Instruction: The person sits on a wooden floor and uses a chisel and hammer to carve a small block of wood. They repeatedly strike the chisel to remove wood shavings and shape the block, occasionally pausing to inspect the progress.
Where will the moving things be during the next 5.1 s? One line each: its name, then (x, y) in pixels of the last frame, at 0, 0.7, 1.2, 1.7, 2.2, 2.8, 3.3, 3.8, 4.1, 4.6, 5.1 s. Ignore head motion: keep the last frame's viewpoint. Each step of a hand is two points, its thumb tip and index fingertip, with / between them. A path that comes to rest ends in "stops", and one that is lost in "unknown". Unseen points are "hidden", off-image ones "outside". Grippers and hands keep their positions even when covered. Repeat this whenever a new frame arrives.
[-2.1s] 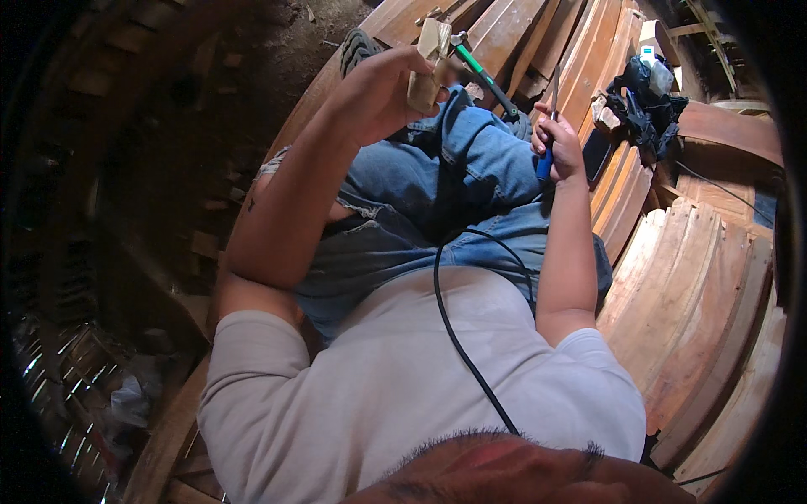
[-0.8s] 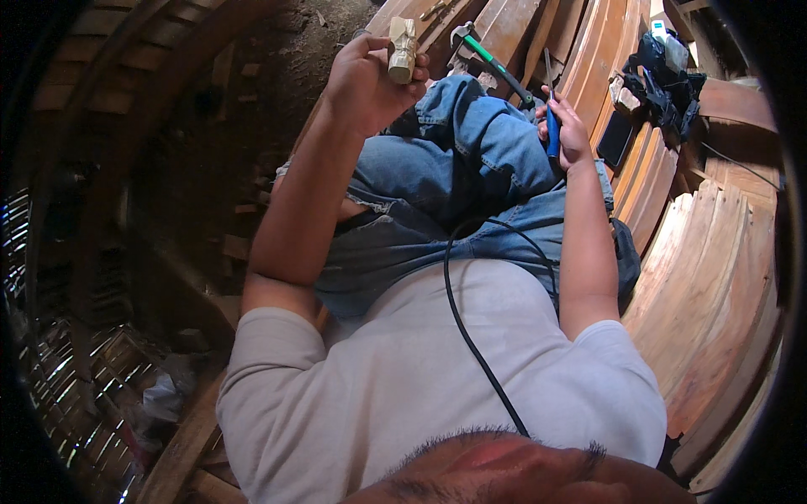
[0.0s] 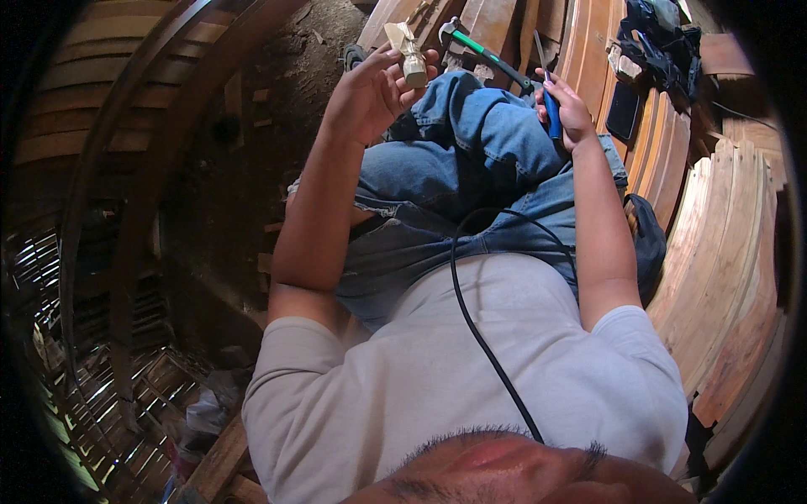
small carved wooden block: (407, 54) (419, 65) (407, 63) (415, 64) (439, 62) (414, 67) (422, 59) (427, 60) (431, 65) (462, 64) (475, 71)
blue-handled chisel: (547, 86) (543, 90) hidden hidden hidden hidden hidden hidden (578, 110) (527, 102) (509, 92)
left hand: (391, 52)/(414, 44) (416, 65)/(422, 41) (404, 67)/(416, 54) (405, 66)/(416, 48) (414, 51)/(422, 35) (411, 58)/(413, 44) (421, 62)/(411, 42) (417, 63)/(411, 45) (423, 63)/(425, 42) (467, 68)/(451, 53) (481, 73)/(479, 66)
right hand: (546, 82)/(536, 73) (542, 81)/(528, 69) (284, 284)/(295, 220) (355, 121)/(371, 93) (579, 28)/(589, 11) (516, 64)/(521, 42) (424, 77)/(426, 59) (679, 22)/outside (576, 97)/(573, 73) (528, 113)/(525, 101) (513, 102)/(508, 88)

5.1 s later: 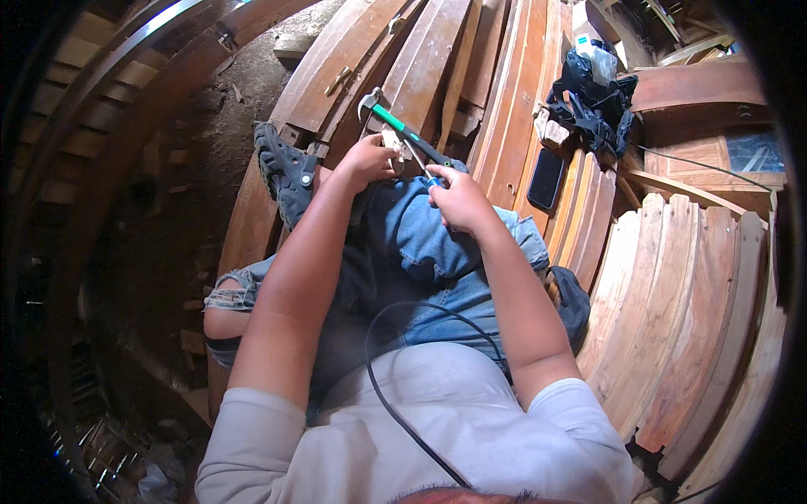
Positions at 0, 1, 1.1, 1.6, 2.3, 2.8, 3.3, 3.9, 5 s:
blue-handled chisel: (429, 178) (423, 174) (422, 173) (420, 161) (430, 131) (446, 107) (441, 101) (419, 101) (437, 100)
left hand: (400, 152)/(398, 142) (407, 154)/(405, 147) (407, 151)/(406, 147) (402, 143)/(401, 142) (409, 143)/(395, 123) (389, 143)/(387, 123) (397, 140)/(392, 126) (390, 145)/(387, 126) (393, 143)/(395, 124)
right hand: (433, 190)/(428, 171) (432, 190)/(427, 174) (431, 188)/(426, 172) (433, 176)/(423, 160) (429, 136)/(427, 123) (438, 104)/(446, 97) (429, 106)/(440, 94) (410, 109)/(421, 87) (424, 108)/(440, 84)

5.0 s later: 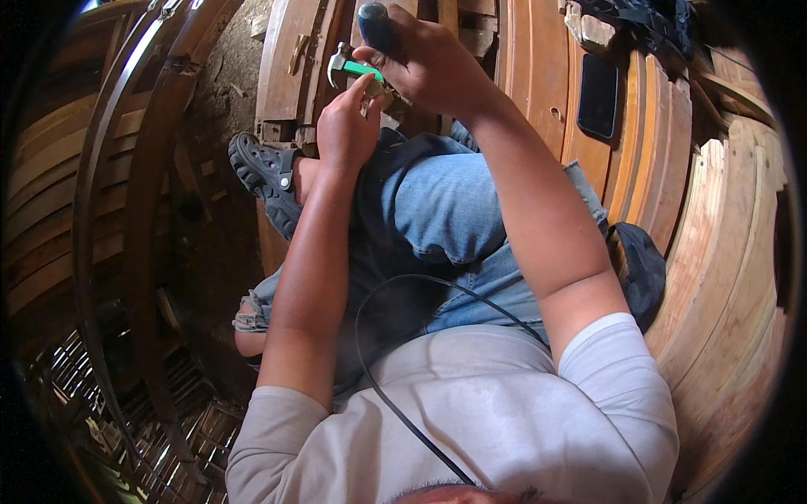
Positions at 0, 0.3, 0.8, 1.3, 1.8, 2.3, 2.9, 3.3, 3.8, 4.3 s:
blue-handled chisel: (378, 43) (365, 48) (351, 61) (380, 59) (408, 48) (423, 50) (393, 48) (371, 55) (380, 53) (368, 51)
green-handled claw hammer: (367, 72) (367, 72) (367, 72) (394, 56) (515, 7) outside outside outside outside outside
left hand: (378, 101)/(372, 77) (379, 99)/(367, 81) (382, 88)/(373, 84) (388, 86)/(382, 81) (399, 80)/(396, 80) (400, 80)/(400, 81) (390, 88)/(390, 77) (381, 96)/(388, 74) (375, 97)/(381, 73) (382, 95)/(385, 74)
right hand: (365, 60)/(373, 21) (359, 66)/(359, 32) (374, 47)/(374, 23) (417, 76)/(427, 69) (585, 85)/(582, 92) (555, 80)/(575, 71) (384, 80)/(424, 41) (366, 55)/(380, 34) (379, 31)/(395, 17) (355, 48)/(380, 30)

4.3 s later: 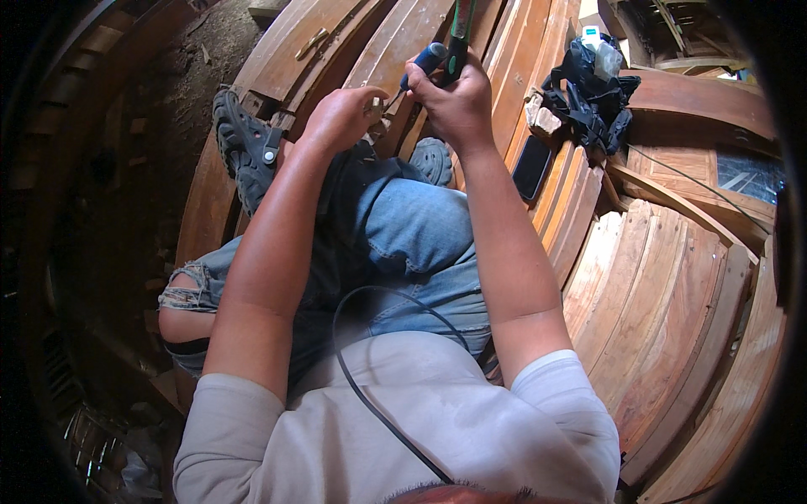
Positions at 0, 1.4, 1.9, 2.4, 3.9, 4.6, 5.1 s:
blue-handled chisel: (412, 76) (418, 92) (431, 85) (434, 86) (426, 89) (414, 79) (400, 71)
green-handled claw hammer: (462, 31) (437, 28) (477, 35) (493, 63) (492, 73) (455, 38) (410, 24)
right hand: (408, 69)/(427, 65) (400, 96)/(419, 83) (422, 73)/(433, 74) (439, 71)/(447, 75) (426, 73)/(445, 73) (394, 76)/(414, 70) (379, 76)/(392, 60)

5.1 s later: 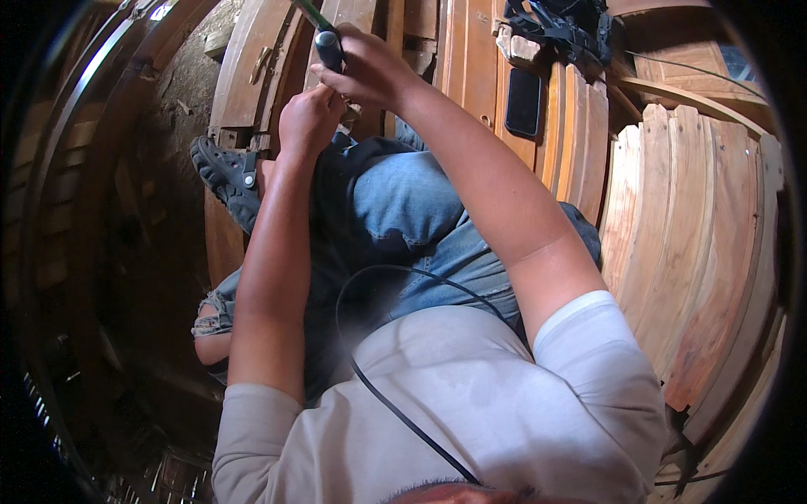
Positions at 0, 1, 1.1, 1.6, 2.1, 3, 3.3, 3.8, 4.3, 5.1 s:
blue-handled chisel: (332, 59) (347, 69) (344, 71) (351, 71) (357, 58) (370, 50) (359, 61) (347, 67) (350, 61) (353, 61)
green-handled claw hammer: (313, 15) (425, 49) (426, 37) (424, 47) outside (410, 13) (388, 18) (368, 24) (347, 23) (356, 23)
left hand: (342, 94)/(332, 97) (350, 92)/(345, 96) (350, 92)/(344, 98) (353, 93)/(347, 97) (354, 95)/(350, 97) (317, 100)/(315, 85) (321, 99)/(318, 86) (323, 100)/(320, 85) (333, 100)/(335, 88) (338, 104)/(338, 88)
right hand: (313, 73)/(321, 52) (469, 87)/(478, 77) (473, 85)/(482, 74) (479, 81)/(495, 76) (442, 54)/(462, 61) (374, 50)/(385, 26) (357, 67)/(368, 35) (340, 78)/(346, 47) (332, 81)/(339, 59) (334, 80)/(342, 60)

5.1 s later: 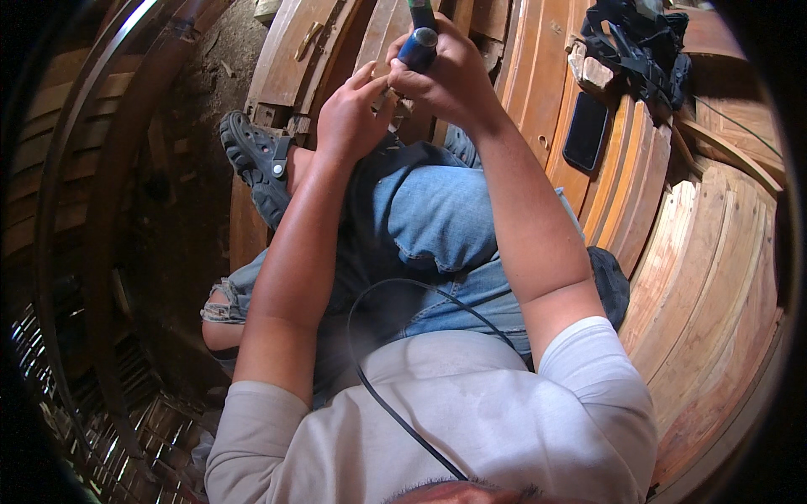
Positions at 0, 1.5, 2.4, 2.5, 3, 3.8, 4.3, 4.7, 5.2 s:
blue-handled chisel: (412, 57) (415, 41) (425, 54) (429, 60) (377, 57) (386, 37) (427, 66) (394, 70) (350, 59)
green-handled claw hammer: (421, 13) (514, 25) outside outside outside outside (473, 4) outside (341, 23)
left hand: (389, 97)/(391, 79) (389, 86)/(389, 88) (392, 90)/(398, 79) (384, 88)/(389, 66) (376, 91)/(378, 69) (380, 84)/(381, 67) (385, 81)/(385, 65) (383, 83)/(382, 67) (380, 82)/(378, 67)
right hand: (387, 75)/(399, 53) (552, 73)/(567, 72) (431, 17)/(453, 14) (437, 23)/(460, 19) (365, 37)/(383, 22) (365, 10)/(376, 4) (442, 33)/(462, 26) (386, 48)/(405, 29) (332, 59)/(349, 51)

